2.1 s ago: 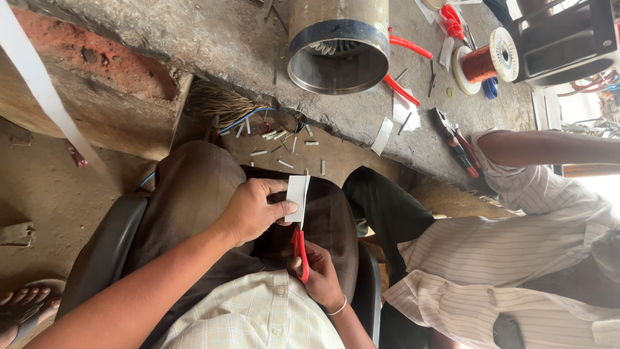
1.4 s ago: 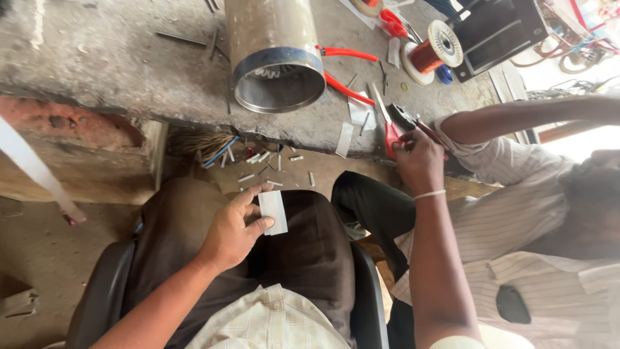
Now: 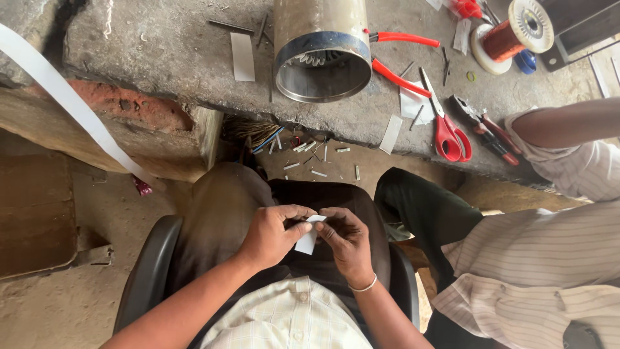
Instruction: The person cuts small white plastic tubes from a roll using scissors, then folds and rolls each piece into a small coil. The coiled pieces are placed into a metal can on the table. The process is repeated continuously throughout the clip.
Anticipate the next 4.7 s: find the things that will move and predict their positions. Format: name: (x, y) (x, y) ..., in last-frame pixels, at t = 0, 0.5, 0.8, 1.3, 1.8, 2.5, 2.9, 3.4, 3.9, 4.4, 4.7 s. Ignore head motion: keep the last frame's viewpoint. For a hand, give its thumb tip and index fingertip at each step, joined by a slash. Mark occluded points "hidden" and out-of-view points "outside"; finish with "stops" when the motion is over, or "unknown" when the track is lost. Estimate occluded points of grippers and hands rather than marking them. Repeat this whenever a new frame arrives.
left hand: (309, 224)/(313, 213) (313, 223)/(313, 213) (316, 229)/(316, 220) (316, 230)/(317, 222) (314, 228)/(313, 221) (311, 229)/(313, 228) (307, 227)/(308, 225) (302, 231)/(305, 233) (306, 227)/(308, 227) (310, 229)/(309, 231) (303, 226)/(301, 221)
right hand: (319, 226)/(320, 217) (320, 230)/(320, 217) (321, 231)/(322, 221) (321, 231)/(321, 226) (323, 229)/(321, 223) (319, 229)/(317, 230) (316, 228)/(313, 229) (316, 232)/(310, 232) (318, 230)/(314, 230) stops

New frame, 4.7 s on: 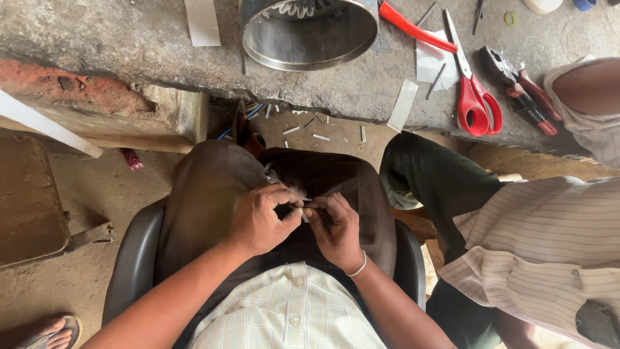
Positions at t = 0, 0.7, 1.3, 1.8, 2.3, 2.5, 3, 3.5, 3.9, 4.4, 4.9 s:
left hand: (299, 208)/(297, 203) (312, 214)/(311, 207) (307, 211)/(306, 206) (307, 215)/(308, 210) (305, 205)/(302, 202) (301, 210)/(301, 202) (298, 207)/(296, 202) (310, 203)/(307, 194) (308, 207)/(304, 203) (302, 199)/(299, 198) (319, 219)/(306, 213)
right hand: (306, 209)/(311, 207) (324, 206)/(322, 206) (314, 213)/(316, 207) (317, 213)/(318, 210) (313, 207)/(314, 205) (314, 208)/(318, 206) (306, 209)/(310, 206) (318, 204)/(319, 203) (314, 206)/(317, 203) (318, 202)/(318, 199) (312, 213)/(314, 212)

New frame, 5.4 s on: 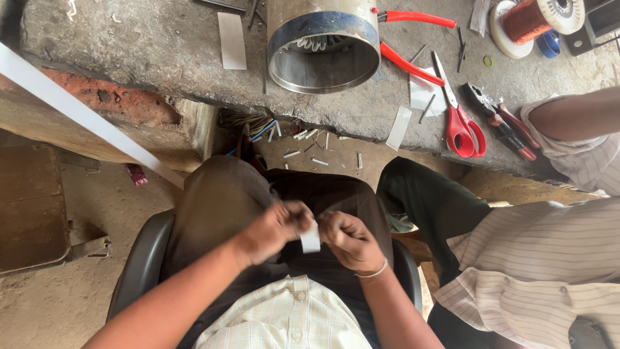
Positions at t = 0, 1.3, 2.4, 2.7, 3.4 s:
short white plastic strip: (310, 236) (307, 210) (300, 216) (291, 214) (323, 64)
left hand: (311, 221)/(308, 225) (295, 204)/(295, 201) (297, 213)/(297, 207) (283, 206)/(286, 201) (272, 184)/(270, 172)
right hand: (335, 236)/(333, 239) (320, 209)/(319, 205) (300, 237)/(298, 222) (293, 234)/(287, 217) (321, 97)/(319, 67)

